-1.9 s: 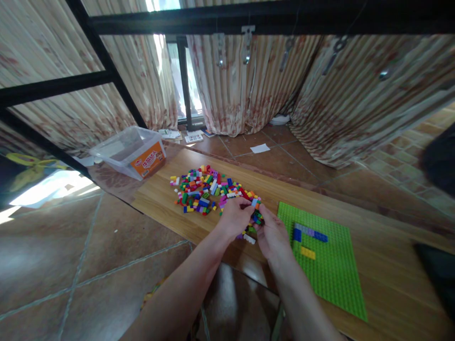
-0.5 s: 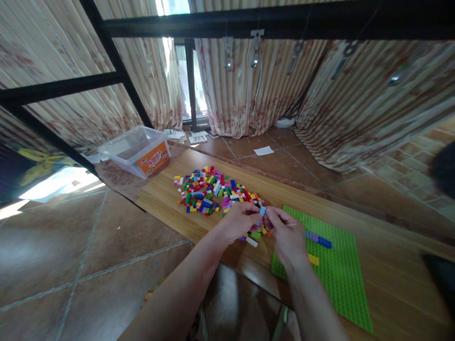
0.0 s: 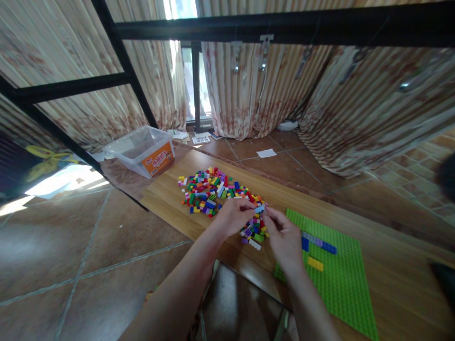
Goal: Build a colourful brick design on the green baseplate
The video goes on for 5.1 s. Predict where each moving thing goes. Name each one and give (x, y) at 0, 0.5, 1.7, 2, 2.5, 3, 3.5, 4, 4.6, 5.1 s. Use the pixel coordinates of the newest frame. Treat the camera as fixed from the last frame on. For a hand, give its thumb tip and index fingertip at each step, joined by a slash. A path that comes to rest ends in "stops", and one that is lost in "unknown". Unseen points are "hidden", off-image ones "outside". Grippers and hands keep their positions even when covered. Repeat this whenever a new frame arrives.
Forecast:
small orange brick: hidden hidden hidden hidden hidden hidden hidden (262, 207) (269, 211) (273, 215)
left hand: (255, 212)/(259, 215) (232, 200)/(235, 195) (238, 195)/(240, 193) (238, 194)/(239, 193) (248, 199)/(249, 201) (253, 206)/(260, 212) (256, 208)/(265, 206) (256, 208)/(265, 203) (269, 215)/(269, 211) (275, 214)/(270, 215)

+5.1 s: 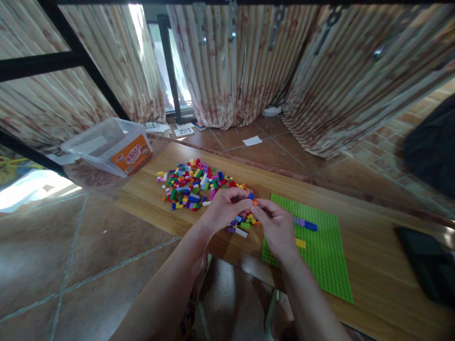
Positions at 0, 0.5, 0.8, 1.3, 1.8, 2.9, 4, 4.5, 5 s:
small dark blue brick: (251, 196) (248, 194) (249, 196) (247, 196) (228, 192) hidden hidden hidden hidden
small orange brick: (255, 203) (253, 201) (253, 201) (251, 203) (247, 205) (242, 205) (245, 205) hidden hidden
left hand: (256, 202)/(253, 203) (253, 197)/(251, 201) (253, 202)/(252, 203) (248, 201)/(253, 203) (224, 197)/(230, 193) (228, 197)/(231, 192) (212, 186)/(211, 183) (197, 181)/(198, 178) (203, 205)/(209, 201)
right hand: (251, 207)/(249, 204) (250, 204)/(249, 203) (251, 205)/(251, 205) (248, 207)/(247, 206) (245, 209)/(247, 204) (242, 207)/(239, 204) (244, 208)/(240, 206) (251, 214)/(244, 214) (249, 236)/(248, 228)

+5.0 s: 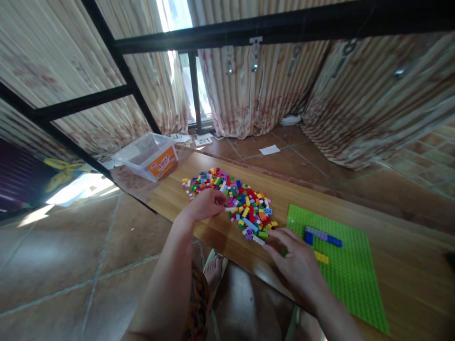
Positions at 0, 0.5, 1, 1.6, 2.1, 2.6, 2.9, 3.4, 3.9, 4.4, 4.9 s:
grey-lavender rectangular brick: hidden hidden hidden hidden hidden hidden hidden (354, 256) (364, 262) (344, 261) (336, 259)
dark blue rectangular brick: hidden hidden hidden hidden (227, 195) (288, 224) (309, 232) (345, 249) hidden hidden hidden
left hand: (223, 210)/(228, 207) (215, 197)/(220, 198) (202, 187)/(207, 187) (210, 208)/(219, 203) (231, 201)/(232, 196) (290, 226)/(289, 229) (314, 238)/(310, 237) (353, 248)/(341, 254) (321, 228)/(325, 231) (316, 229)/(316, 234) (310, 229)/(310, 232)
right hand: (267, 243)/(265, 236) (252, 229)/(252, 224) (263, 221)/(263, 218) (239, 240)/(233, 237) (250, 227)/(248, 218) (286, 230)/(285, 225) (306, 239)/(305, 237) (342, 255)/(338, 254) (363, 263)/(360, 253) (345, 265)/(340, 260) (340, 263)/(331, 261)

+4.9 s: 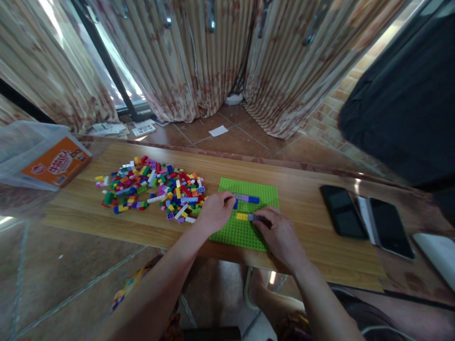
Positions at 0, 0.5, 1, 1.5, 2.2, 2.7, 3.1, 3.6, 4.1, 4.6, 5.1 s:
dark blue rectangular brick: hidden hidden hidden hidden (236, 204) (254, 210) (257, 212) (261, 209) (257, 211) stops
left hand: (233, 198)/(236, 201) (235, 200)/(236, 202) (236, 203)/(237, 204) (236, 202)/(238, 204) (234, 204)/(238, 197) (249, 210)/(251, 196) (249, 210)/(252, 196) (243, 213)/(248, 206) (244, 218)/(250, 214) (238, 212)/(238, 195) (244, 219)/(248, 207)
right hand: (256, 220)/(251, 219) (255, 219)/(251, 219) (254, 220)/(250, 220) (254, 221)/(250, 220) (268, 209)/(264, 202) (252, 218)/(250, 211) (259, 219)/(256, 207) (259, 214)/(260, 206) (262, 211)/(258, 208) (273, 206)/(268, 206) (268, 207)/(261, 207)

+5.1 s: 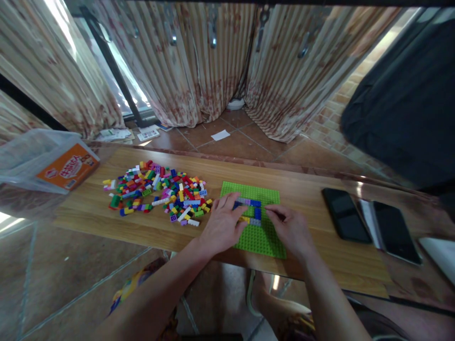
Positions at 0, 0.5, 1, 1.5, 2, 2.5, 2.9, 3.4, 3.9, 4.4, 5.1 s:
left hand: (245, 222)/(249, 210) (252, 226)/(254, 222) (252, 225)/(256, 225) (251, 225)/(257, 218) (248, 225)/(255, 216) (267, 243)/(261, 218) (271, 244)/(263, 222) (221, 189)/(219, 179) (232, 218)/(235, 201) (240, 224)/(235, 197) (243, 227)/(237, 200)
right hand: (269, 210)/(263, 210) (260, 212)/(257, 208) (259, 214)/(258, 211) (257, 214)/(257, 211) (262, 212)/(261, 208) (279, 203)/(273, 206) (270, 203)/(266, 204) (274, 199)/(269, 201) (267, 202)/(267, 199) (262, 205)/(262, 204) (259, 213)/(261, 206)

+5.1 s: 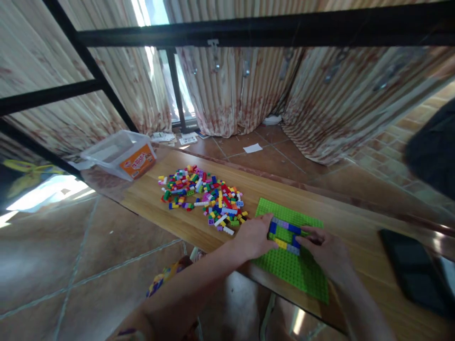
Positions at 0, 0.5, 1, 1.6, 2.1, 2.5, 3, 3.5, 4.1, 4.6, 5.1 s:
small orange brick: (248, 221) (248, 221) (248, 221) (248, 221) (248, 221) (248, 221) (248, 221) (248, 222) (266, 217) (308, 226) (297, 227)
left hand: (279, 247)/(274, 217) (215, 191)/(218, 192) (190, 200)/(192, 199) (199, 197)/(197, 198) (226, 194)/(227, 196) (217, 196)/(221, 196) (229, 213)/(240, 214) (221, 208)/(231, 210) (226, 204)/(235, 207) (234, 203)/(239, 207) (235, 203)/(240, 206)
right hand: (297, 236)/(299, 229) (299, 235)/(303, 231) (299, 229)/(305, 229) (313, 224)/(313, 225) (315, 222)/(312, 221) (310, 224)/(307, 222) (264, 223)/(259, 221) (248, 223)/(246, 219) (264, 218)/(264, 215) (308, 227)/(304, 224) (301, 230)/(292, 228)

